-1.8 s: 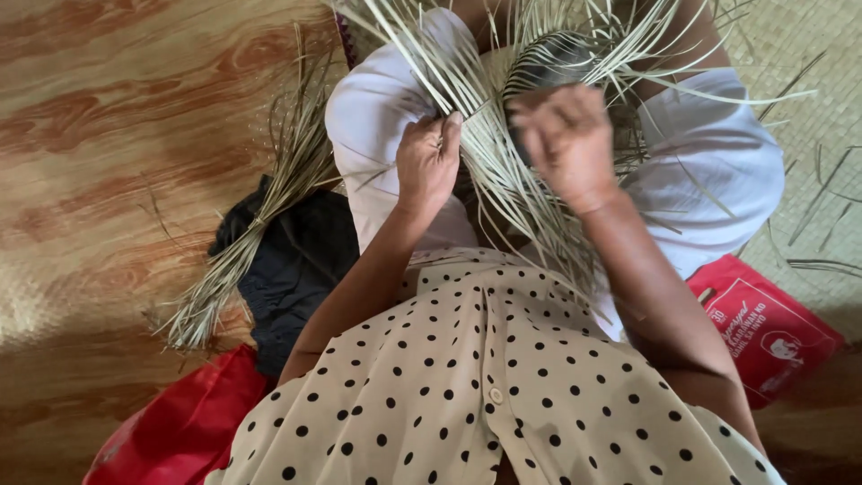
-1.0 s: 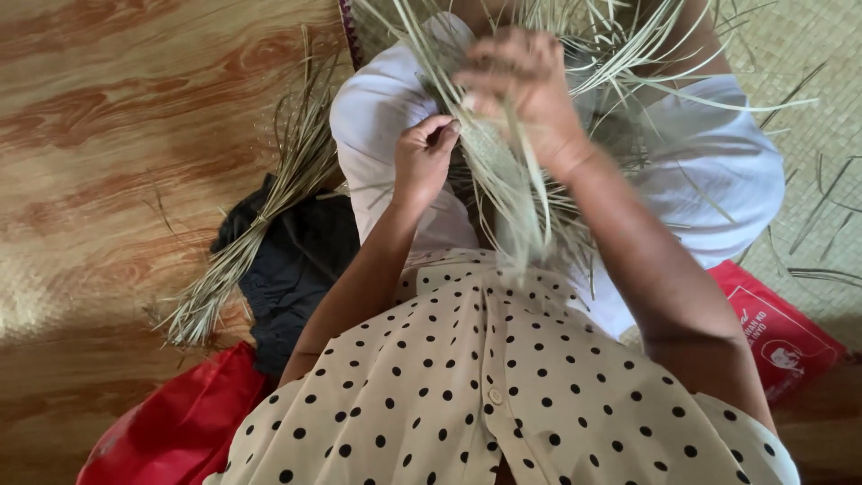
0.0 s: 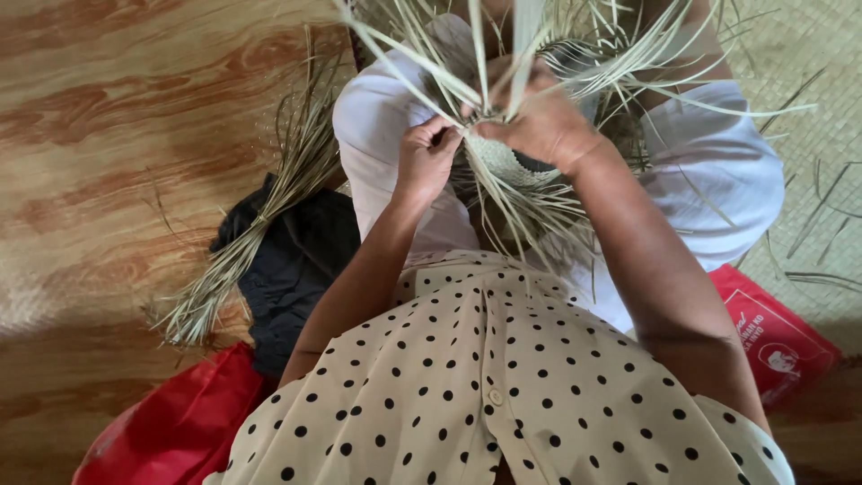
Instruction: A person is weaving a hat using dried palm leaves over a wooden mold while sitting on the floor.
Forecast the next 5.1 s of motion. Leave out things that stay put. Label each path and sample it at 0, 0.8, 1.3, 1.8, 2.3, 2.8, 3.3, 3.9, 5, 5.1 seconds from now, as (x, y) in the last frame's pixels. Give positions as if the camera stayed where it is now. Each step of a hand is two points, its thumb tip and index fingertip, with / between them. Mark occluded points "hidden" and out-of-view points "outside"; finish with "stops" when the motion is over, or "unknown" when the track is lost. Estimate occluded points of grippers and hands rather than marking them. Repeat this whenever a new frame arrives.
left hand: (457, 135)/(466, 126) (460, 139)/(465, 125) (465, 134)/(468, 124) (466, 137)/(469, 122) (467, 132)/(466, 117) (469, 130)/(464, 128) (472, 125)/(476, 125) (477, 129)/(476, 107) (487, 115)/(487, 111) (489, 113)/(487, 119)
right hand: (474, 136)/(474, 108) (470, 115)/(466, 117) (470, 120)/(465, 117) (454, 102)/(463, 103) (479, 129)/(479, 127) (466, 108)/(463, 102) (475, 102)/(479, 104) (492, 117)/(476, 102) (495, 117)/(486, 116) (494, 103)/(487, 105)

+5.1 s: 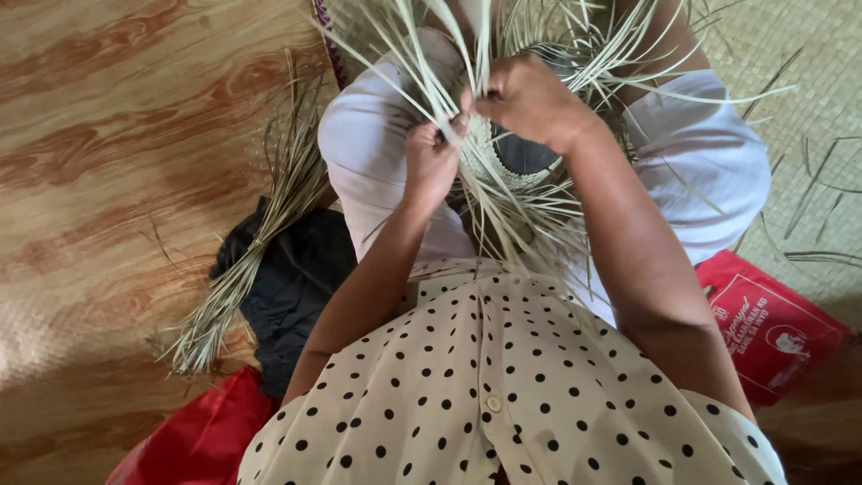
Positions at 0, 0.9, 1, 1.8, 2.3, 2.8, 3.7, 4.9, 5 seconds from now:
left hand: (468, 123)/(468, 128) (465, 118)/(470, 115) (466, 117)/(471, 116) (473, 119)/(474, 98) (477, 120)/(474, 89) (478, 121)/(476, 123) (479, 109)/(477, 117) (489, 105)/(488, 107) (491, 106)/(490, 106)
right hand: (471, 112)/(465, 115) (488, 96)/(485, 102) (484, 99)/(487, 108) (486, 98)/(467, 86) (489, 110)/(477, 104) (475, 80)/(468, 78) (487, 75)/(467, 77) (540, 106)/(522, 100) (537, 104)/(528, 93)

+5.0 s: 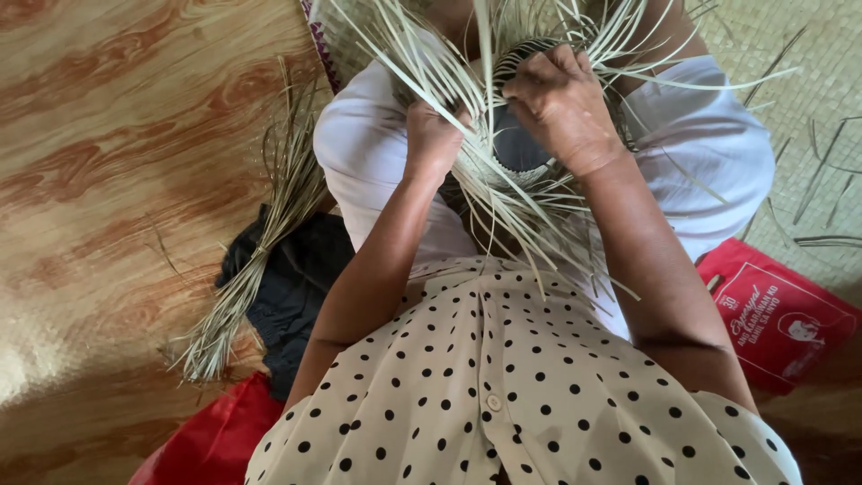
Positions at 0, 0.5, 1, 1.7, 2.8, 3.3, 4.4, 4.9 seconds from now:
right hand: (518, 100)/(508, 90) (516, 94)/(513, 94) (513, 102)/(498, 88) (491, 75)/(487, 65) (464, 53)/(463, 45) (487, 18)/(489, 16) (523, 201)/(526, 215) unknown

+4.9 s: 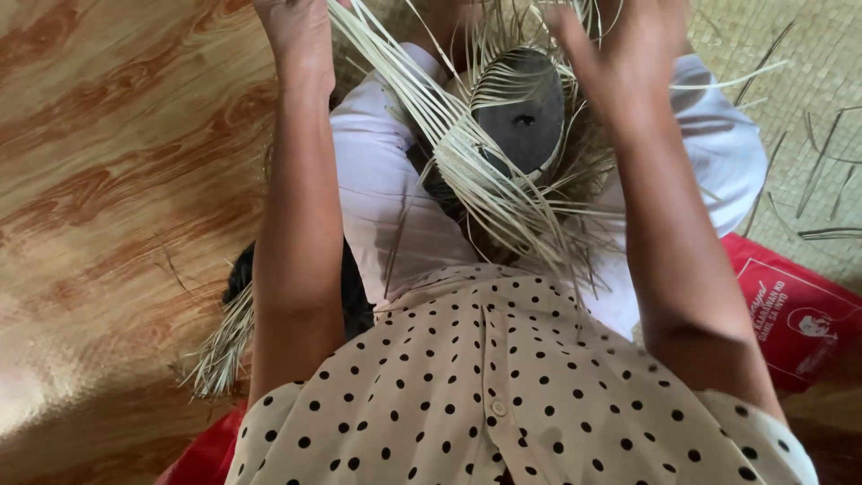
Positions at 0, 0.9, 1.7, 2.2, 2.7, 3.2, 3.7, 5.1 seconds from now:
partly woven palm hat on wooden mold: (504, 123) (481, 124) (508, 111) (527, 99) (502, 117) (443, 116) (450, 119) (561, 104)

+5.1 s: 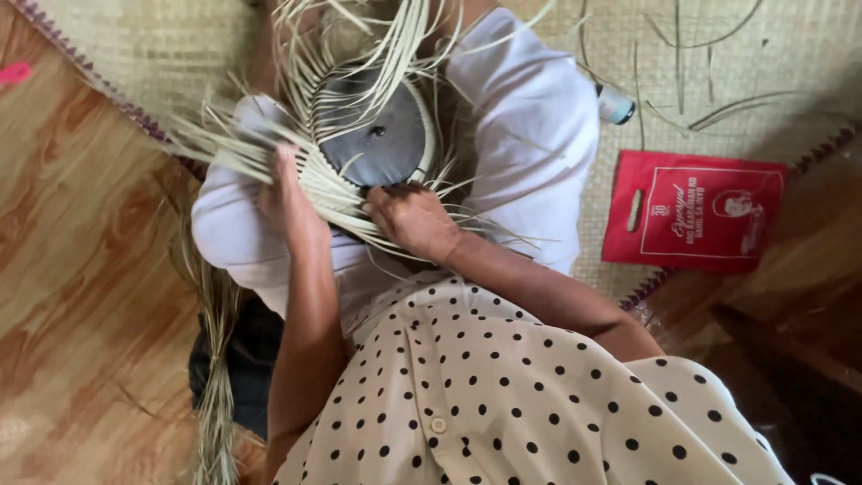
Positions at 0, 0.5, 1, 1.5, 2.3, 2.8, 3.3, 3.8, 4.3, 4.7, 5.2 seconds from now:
partly woven palm hat on wooden mold: (369, 137) (360, 131) (294, 193) (269, 184) stops
tied bundle of dried palm strips: (218, 356) (218, 356) (218, 356) (187, 367) (169, 375) (153, 335) (118, 360) (114, 355) stops
left hand: (292, 148)/(283, 149) (364, 178)/(329, 172) (333, 229)/(260, 215) (209, 318)/(149, 323) (164, 352)/(139, 364) (147, 313)/(110, 319) (136, 313)/(100, 316) (144, 320)/(109, 320) (133, 314)/(113, 329) stops
right hand: (369, 208)/(381, 209) (383, 217)/(386, 207) (510, 59)/(510, 43) (506, 44)/(509, 47) (512, 59)/(512, 41) (283, 170)/(266, 165) (107, 237)/(61, 237) (66, 252)/(105, 257) (76, 234)/(13, 215) (85, 248)/(24, 241) (93, 230)/(29, 208)

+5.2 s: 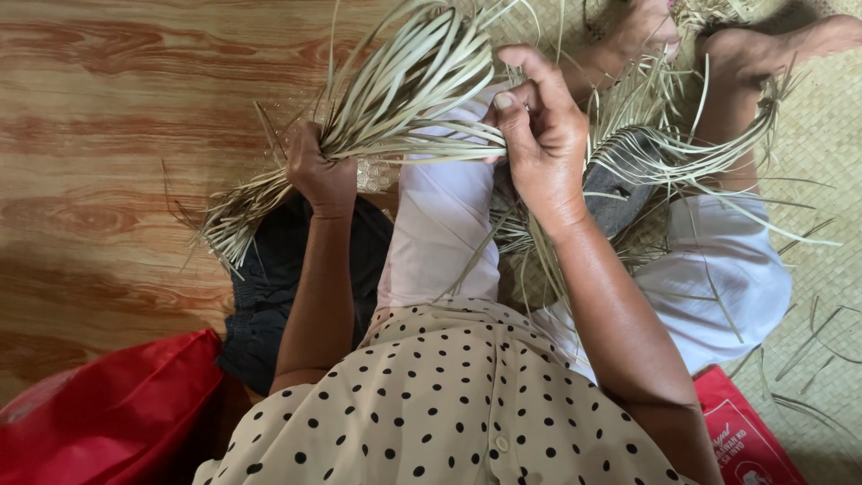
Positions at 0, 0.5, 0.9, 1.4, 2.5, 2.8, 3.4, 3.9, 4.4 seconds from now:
tied bundle of dried palm strips: (321, 155) (324, 157) (323, 157) (322, 154) (330, 153) (336, 151) (342, 150) (355, 151) (366, 154)
left hand: (338, 139)/(329, 134) (346, 139)/(332, 136) (347, 131)/(331, 135) (345, 130)/(329, 136) (343, 129)/(333, 130) (354, 127)/(342, 133) (357, 121)/(347, 136) (370, 126)/(358, 134) (378, 129)/(367, 141)
right hand: (499, 97)/(508, 51) (512, 98)/(502, 55) (506, 108)/(487, 98) (494, 116)/(500, 112) (503, 144)/(511, 121) (516, 145)/(532, 113) (531, 159)/(536, 152) (558, 154)/(583, 110) (559, 160)/(571, 134)

